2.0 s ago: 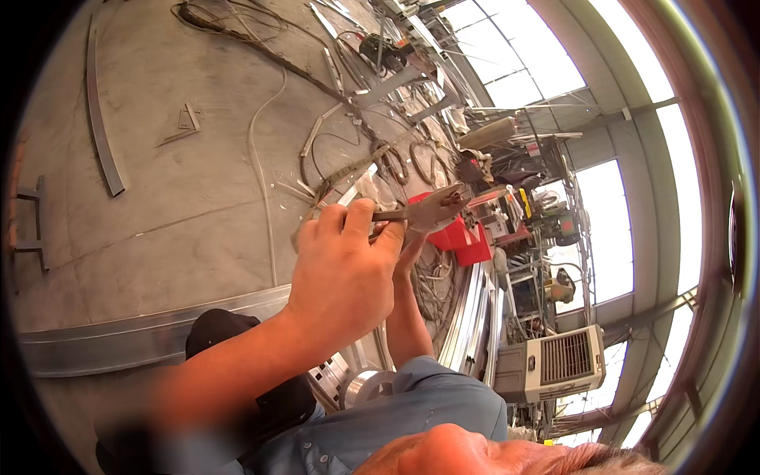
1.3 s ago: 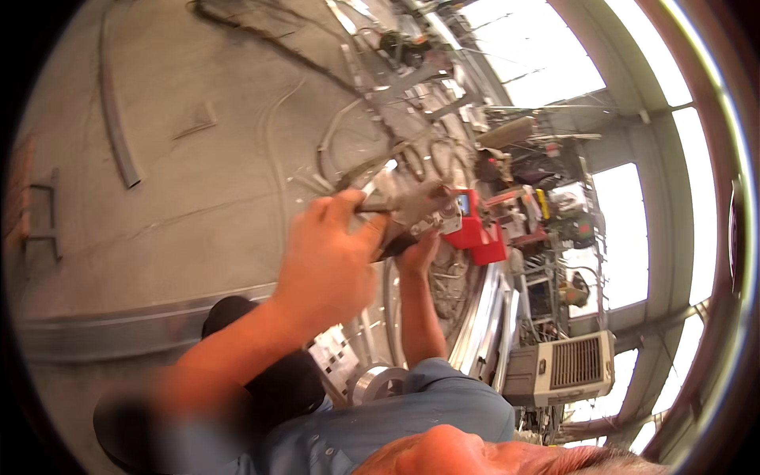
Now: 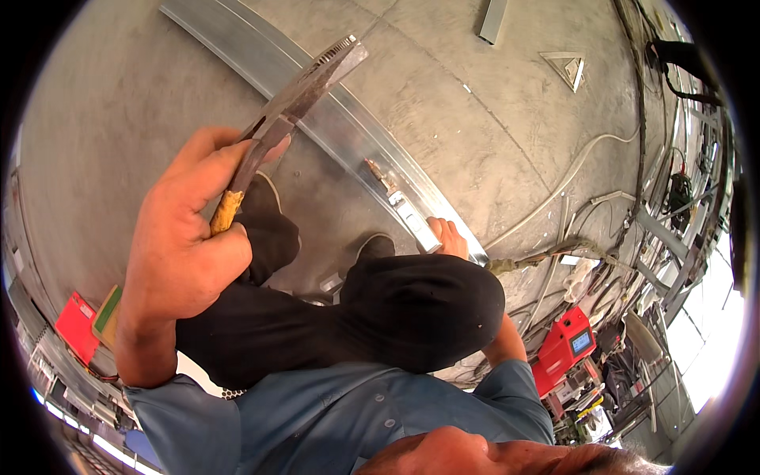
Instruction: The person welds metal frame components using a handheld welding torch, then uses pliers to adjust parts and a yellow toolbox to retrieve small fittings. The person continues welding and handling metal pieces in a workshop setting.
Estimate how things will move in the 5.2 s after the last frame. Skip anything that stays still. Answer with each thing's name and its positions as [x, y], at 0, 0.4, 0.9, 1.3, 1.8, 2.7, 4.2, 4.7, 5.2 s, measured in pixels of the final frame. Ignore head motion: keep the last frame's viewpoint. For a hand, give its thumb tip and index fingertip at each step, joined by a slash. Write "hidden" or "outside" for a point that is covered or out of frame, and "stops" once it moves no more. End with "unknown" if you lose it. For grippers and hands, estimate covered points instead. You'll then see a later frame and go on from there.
pliers with yellow handles: [278, 121] [288, 127] [367, 177] [392, 149] [369, 151] [375, 156] [191, 236] hidden [709, 354]
silver handheld welding torch: [410, 217] [411, 219] [443, 210] [404, 230] [397, 231] [394, 232] [615, 373] outside outside
left hand: [214, 239]/[271, 146] [226, 233]/[281, 149] [331, 222]/[357, 187] [347, 182]/[370, 157] [334, 184]/[346, 159] [348, 179]/[343, 170] [130, 355]/[165, 308] unknown
right hand: [425, 243]/[429, 224] [429, 242]/[429, 224] [453, 226]/[464, 213] [422, 236]/[430, 226] [414, 235]/[423, 223] [409, 238]/[418, 225] [614, 366]/[628, 364] outside outside

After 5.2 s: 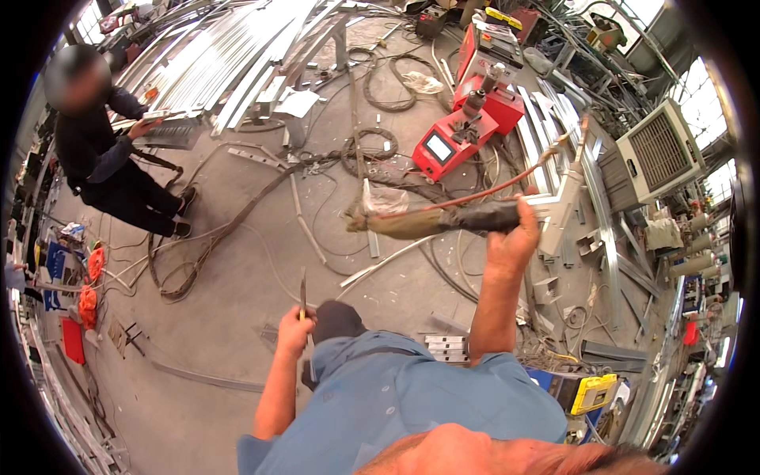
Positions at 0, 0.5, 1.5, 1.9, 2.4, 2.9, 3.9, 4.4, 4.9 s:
pliers with yellow handles: [303, 300] [325, 117] [401, 19] [454, 18] [489, 27] hidden hidden hidden hidden
silver handheld welding torch: [558, 208] [548, 57] [476, 28] [495, 37] [491, 24] [487, 16] [396, 3] [362, 20] [352, 32]
left hand: [310, 321]/[312, 313] [334, 131]/[334, 131] [404, 22]/[403, 24] [452, 19]/[452, 21] [485, 28]/[488, 29] [473, 12]/[478, 11] [394, 5]/[391, 1] [361, 22]/[359, 18] [350, 34]/[349, 31]
right hand: [522, 200]/[528, 186] [531, 55]/[533, 51] [462, 26]/[465, 28] [484, 34]/[488, 38] [481, 23]/[485, 28] [472, 11]/[474, 14] [409, 6]/[406, 10] [392, 2]/[390, 7] [397, 7]/[396, 12]

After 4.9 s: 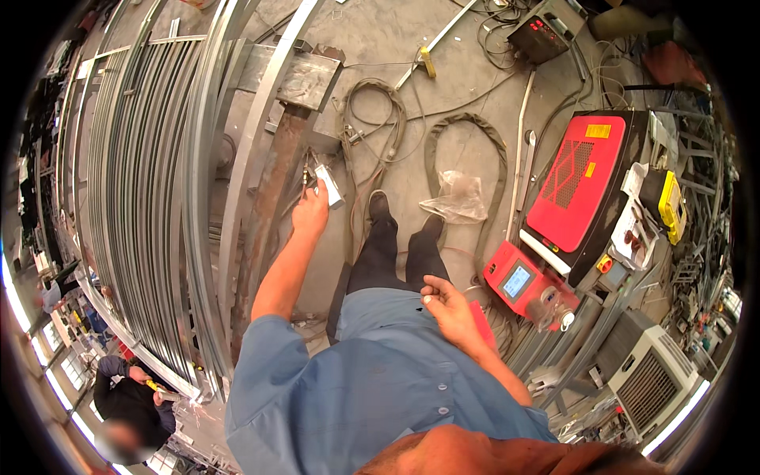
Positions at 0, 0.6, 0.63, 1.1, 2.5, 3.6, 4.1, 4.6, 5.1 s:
silver handheld welding torch: [325, 185] [326, 186] [326, 186] [327, 188] [189, 187] [191, 217] stops
left hand: [319, 202]/[318, 180] [319, 205]/[318, 180] [319, 205]/[318, 180] [320, 206]/[318, 182] [197, 210]/[172, 190] [198, 238]/[178, 217] stops
right hand: [425, 299]/[425, 279] [430, 299]/[429, 280] [430, 299]/[429, 280] [426, 299]/[426, 280] [266, 91]/[272, 80] [289, 53]/[322, 58] stops

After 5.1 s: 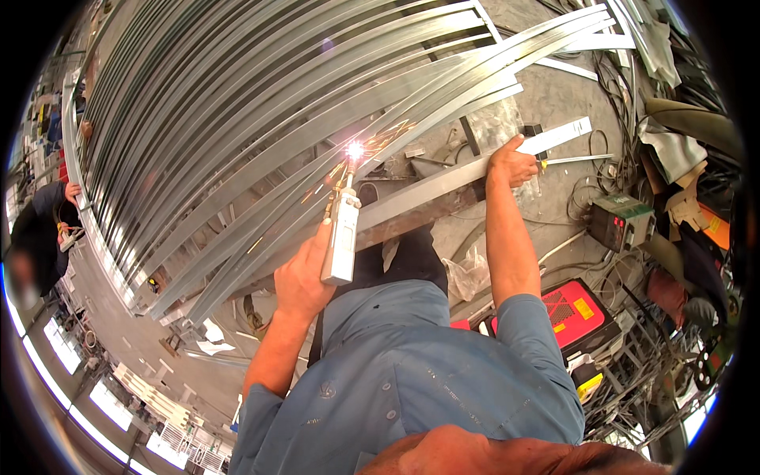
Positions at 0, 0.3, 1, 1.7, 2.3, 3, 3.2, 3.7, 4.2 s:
silver handheld welding torch: [342, 236] [340, 237] [337, 238] [330, 240] [327, 242] [324, 246] [321, 242] [321, 248] [265, 244]
left hand: [336, 256]/[325, 221] [336, 258]/[323, 222] [335, 259]/[320, 223] [333, 262]/[313, 225] [331, 266]/[310, 228] [326, 267]/[308, 227] [325, 265]/[307, 223] [323, 274]/[304, 231] [267, 278]/[256, 236]

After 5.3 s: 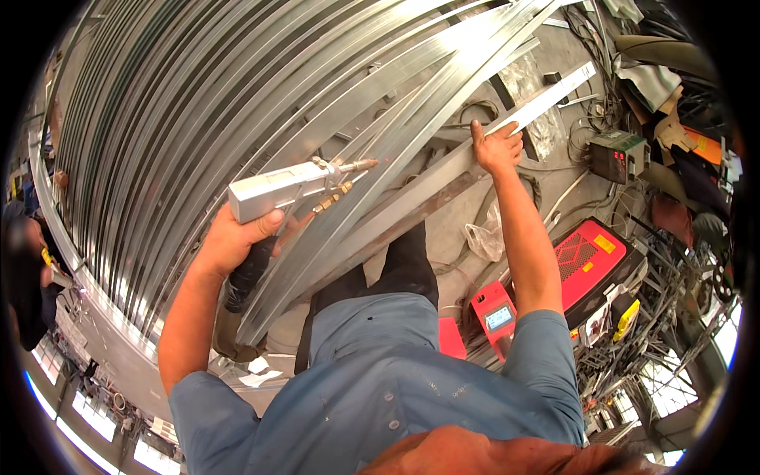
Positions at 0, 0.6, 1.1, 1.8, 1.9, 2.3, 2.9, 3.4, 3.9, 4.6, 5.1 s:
silver handheld welding torch: [285, 188] [305, 175] [314, 162] [316, 167] [316, 167] [316, 170] [311, 173] [310, 175] [306, 181] [310, 189] [306, 201]
left hand: [284, 213]/[286, 194] [300, 199]/[303, 177] [312, 184]/[315, 167] [315, 191]/[318, 176] [315, 192]/[318, 176] [316, 195]/[319, 178] [312, 197]/[316, 174] [311, 201]/[316, 178] [309, 205]/[313, 181] [312, 215]/[314, 195] [310, 231]/[305, 203]

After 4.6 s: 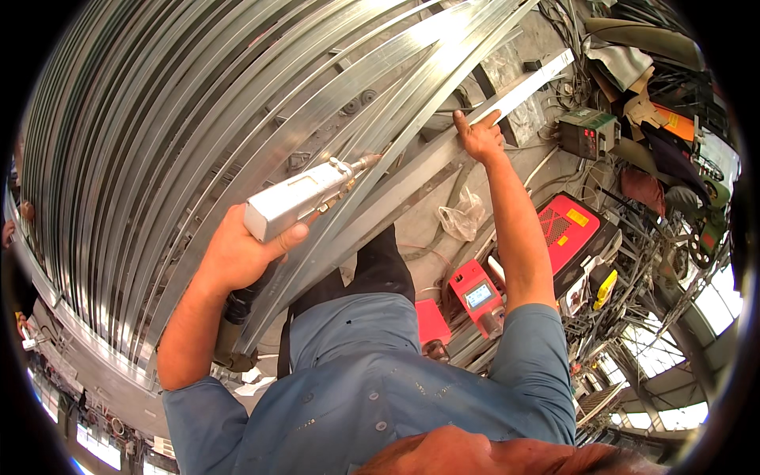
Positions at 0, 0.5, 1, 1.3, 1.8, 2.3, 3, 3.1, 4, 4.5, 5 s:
silver handheld welding torch: [299, 198] [297, 212] [303, 210] [309, 215] [308, 223] [311, 224] [324, 257] [323, 256] [345, 300] [380, 289] [366, 266]
left hand: [307, 229]/[303, 203] [306, 246]/[294, 212] [309, 245]/[297, 216] [316, 254]/[300, 203] [320, 260]/[302, 205] [320, 263]/[301, 207] [331, 289]/[311, 230] [331, 289]/[311, 230] [339, 324]/[330, 278] [370, 309]/[371, 275] [369, 293]/[353, 268]
right hand: [451, 114]/[499, 112] [451, 114]/[499, 113] [450, 113]/[497, 111] [450, 113]/[496, 112] [448, 113]/[496, 111] [448, 112]/[495, 111] [450, 112]/[495, 112] [450, 112]/[495, 112] [448, 110]/[492, 110] [500, 152]/[494, 142] [490, 261]/[479, 262]

